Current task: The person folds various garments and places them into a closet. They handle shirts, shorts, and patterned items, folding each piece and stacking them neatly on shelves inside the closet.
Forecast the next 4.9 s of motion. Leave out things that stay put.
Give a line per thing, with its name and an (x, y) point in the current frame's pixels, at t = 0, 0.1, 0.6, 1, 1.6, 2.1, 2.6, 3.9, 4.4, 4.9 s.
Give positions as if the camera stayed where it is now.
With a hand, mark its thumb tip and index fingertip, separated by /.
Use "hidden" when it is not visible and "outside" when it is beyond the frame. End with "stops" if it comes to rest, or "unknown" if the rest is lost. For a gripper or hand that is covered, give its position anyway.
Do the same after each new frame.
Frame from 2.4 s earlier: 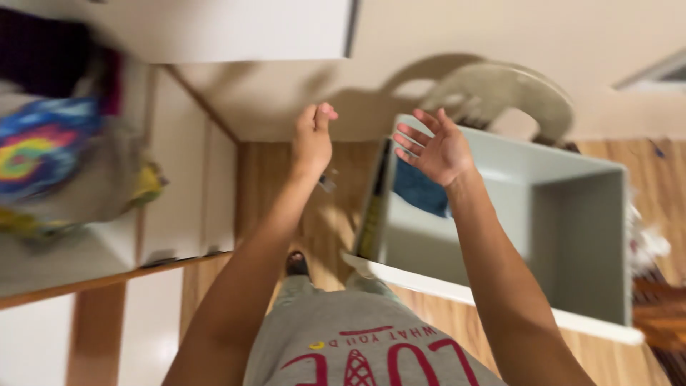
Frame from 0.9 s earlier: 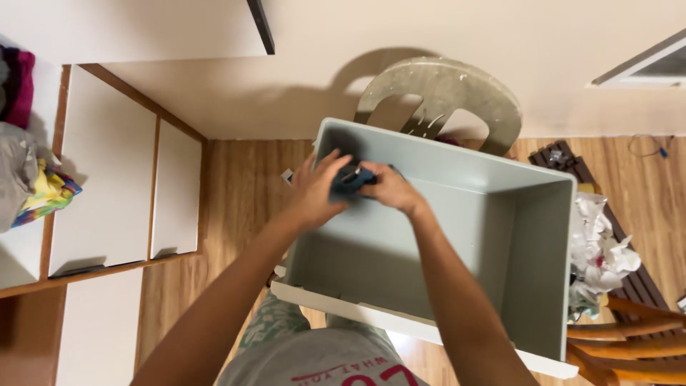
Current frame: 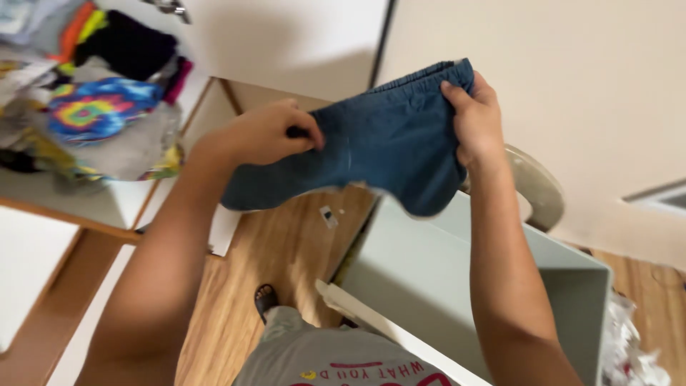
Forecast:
dark teal shorts with white trim: (364, 142) (334, 125) (124, 110) (81, 127) outside (64, 68) (40, 54) (82, 2) outside outside
bright blue tie-dye shorts: (102, 109) (102, 109) (102, 109) (102, 109) (102, 109) (102, 109) (102, 109) (91, 96) (32, 61) outside
left hand: (309, 144)/(320, 149) (306, 111)/(307, 103) (148, 103)/(178, 54) (79, 103)/(83, 91) outside (30, 88)/(35, 95) outside/(2, 91) (53, 78)/(42, 98) outside/(12, 61) outside
right hand: (444, 85)/(446, 80) (400, 72)/(400, 71) (157, 100)/(138, 25) (108, 75)/(88, 47) outside (102, 62)/(107, 64) (33, 13)/(62, 22) outside outside outside

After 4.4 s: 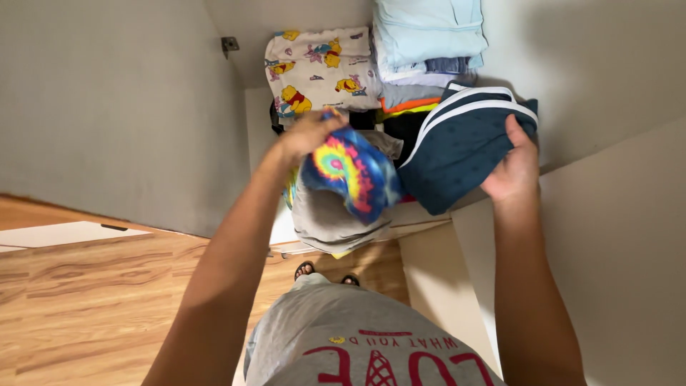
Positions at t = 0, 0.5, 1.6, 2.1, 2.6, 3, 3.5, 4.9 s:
dark teal shorts with white trim: (463, 145) (460, 143) (472, 130) (414, 165) (394, 162) stops
bright blue tie-dye shorts: (352, 172) (311, 92) (425, 124) (433, 129) stops
gray Mickey Mouse garment: (334, 218) (334, 218) (346, 198) (348, 193) (337, 131) (336, 108) (311, 8) (298, 106)
yellow and blue tie-dye garment: (291, 170) (291, 170) (291, 170) (291, 170) (291, 170) (291, 170) (291, 170) (326, 198)
left hand: (357, 125)/(348, 131) (307, 62)/(291, 71) (342, 147)/(330, 136) (348, 175)/(336, 170) (340, 115)/(339, 100) (307, 109)/(289, 59) (269, 3)/outside (314, 171)/(283, 169)
right hand: (509, 113)/(482, 111) (507, 111)/(487, 102) (447, 117)/(450, 115) (436, 143)/(470, 147) (411, 121)/(383, 115) (376, 107)/(370, 95) (353, 8)/outside (342, 171)/(339, 169)

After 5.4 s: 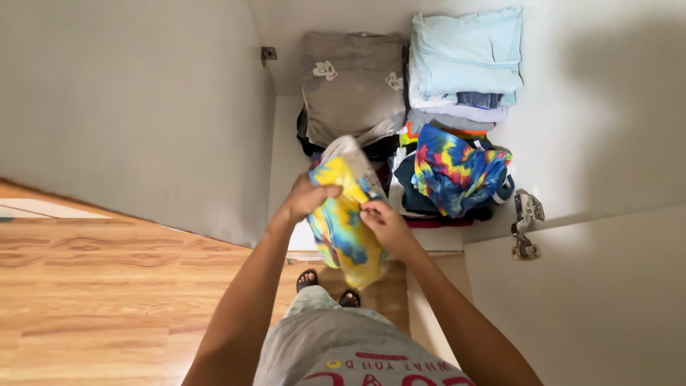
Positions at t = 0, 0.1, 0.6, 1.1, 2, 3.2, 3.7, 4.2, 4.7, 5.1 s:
yellow and blue tie-dye garment: (347, 218) (345, 200) (411, 45) (350, 68) (372, 65) (371, 76) (421, 86) (460, 126) (422, 160) (357, 178)
white garment with pink print: (352, 155) (359, 127) (332, 75) (310, 32) (295, 52) (329, 50) (323, 54) (338, 176) (323, 202) (323, 202)
left hand: (348, 194)/(339, 182) (352, 182)/(345, 156) outside (321, 77)/(280, 70) (355, 76)/(325, 49) (346, 81)/(334, 52) (312, 13)/(304, 11) (335, 140)/(338, 124) (365, 127)/(370, 126) (349, 158)/(350, 128)
right hand: (359, 215)/(361, 208) (365, 197)/(366, 195) (463, 40)/(475, 7) (373, 106)/(378, 70) (352, 89)/(366, 71) (340, 74)/(350, 64) (453, 75)/(453, 44) (510, 107)/(507, 77) (447, 140)/(449, 105) (368, 141)/(371, 108)

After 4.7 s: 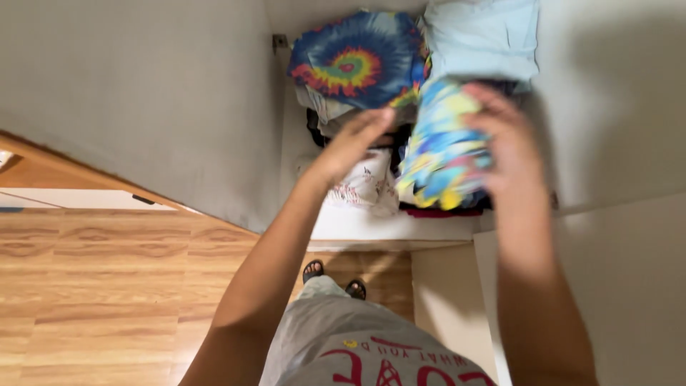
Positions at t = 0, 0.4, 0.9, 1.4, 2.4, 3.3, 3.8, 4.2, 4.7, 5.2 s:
yellow and blue tie-dye garment: (445, 145) (378, 162) (351, 181) (351, 169) (344, 203) stops
blue garment with rainbow spiral: (357, 61) (357, 61) (357, 61) (357, 61) (364, 53) (358, 115) (346, 169) (338, 174) stops
left hand: (387, 110)/(389, 111) (369, 143)/(369, 113) (315, 144)/(304, 138) (335, 169)/(299, 162) (322, 47)/(307, 28) (334, 98)/(330, 86) (297, 147)/(296, 140) (331, 204)/(327, 165) (324, 213)/(321, 179) (334, 134)/(320, 103)
right hand: (470, 124)/(472, 89) (391, 124)/(393, 91) (370, 181)/(369, 150) (364, 185)/(369, 163) (364, 194)/(366, 166) (403, 138)/(408, 117) (388, 162)/(398, 130) (354, 200)/(351, 162) (347, 183)/(354, 164) (345, 179)/(352, 171)

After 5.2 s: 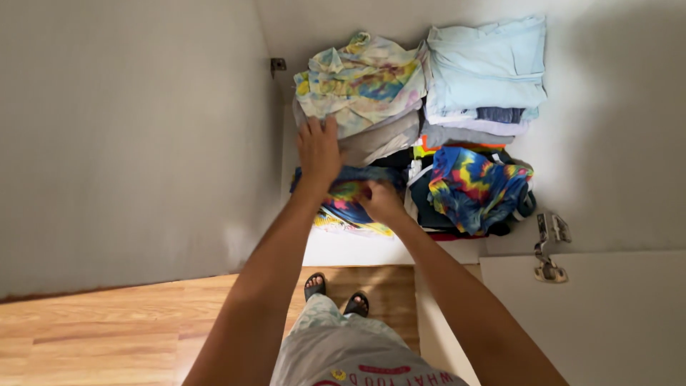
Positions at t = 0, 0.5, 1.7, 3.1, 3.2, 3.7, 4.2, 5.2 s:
pale pastel tie-dye garment: (360, 81) (372, 69) (353, 207) (350, 185) (355, 195) (355, 195) (355, 195) hidden
lavender-gray shorts with red waistband: hidden (359, 101) (359, 101) (359, 101) (357, 86) (373, 71) (379, 151) (354, 192)
left hand: (344, 155)/(330, 124) (335, 78)/(337, 67) (308, 143)/(302, 128) (318, 105)/(300, 120) (324, 95)/(308, 108) (366, 28)/(340, 9) (340, 135)/(309, 120) (354, 210)/(333, 185)
right hand: (354, 197)/(361, 188) (391, 143)/(401, 118) (396, 169)/(413, 142) (356, 201)/(361, 180) (363, 197)/(364, 185) (389, 112)/(409, 100) (431, 122)/(433, 119) (350, 206)/(355, 185)

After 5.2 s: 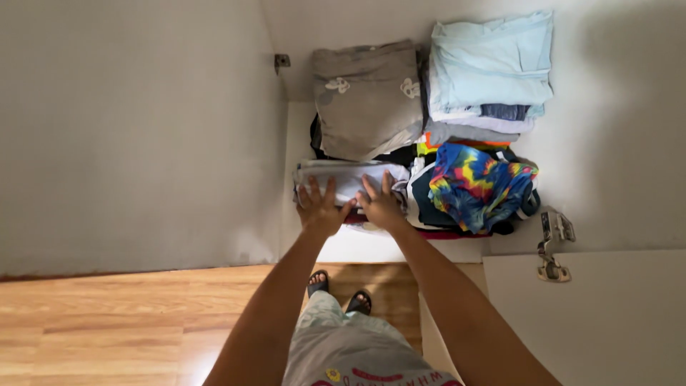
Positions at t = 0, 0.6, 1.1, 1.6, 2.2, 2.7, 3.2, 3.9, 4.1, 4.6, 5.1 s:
dark teal shorts with white trim: (429, 199) (429, 199) (429, 199) (429, 199) (429, 199) (429, 199) (463, 195) (464, 189) (473, 154) (381, 180) (345, 201)
bright blue tie-dye shorts: (480, 187) (479, 183) (464, 147) (356, 184) (342, 194) (343, 188) (343, 206) (343, 206) (343, 206) (343, 206) hidden
left hand: (353, 203)/(332, 178) (472, 165)/(444, 146) (446, 107)/(448, 65) (308, 153)/(301, 148) (354, 223)/(351, 191) (337, 225)/(349, 180) (339, 225)/(351, 180) (339, 226)/(348, 180) (385, 202)/(360, 170) (335, 150)/(319, 137) (292, 165)/(286, 170)
right hand: (350, 200)/(355, 179) (512, 137)/(511, 129) (474, 173)/(479, 147) (397, 156)/(417, 138) (360, 209)/(361, 183) (368, 194)/(372, 162) (410, 203)/(412, 172) (478, 185)/(480, 145) (503, 159)/(520, 124) (425, 180)/(442, 139) (382, 211)/(389, 164)

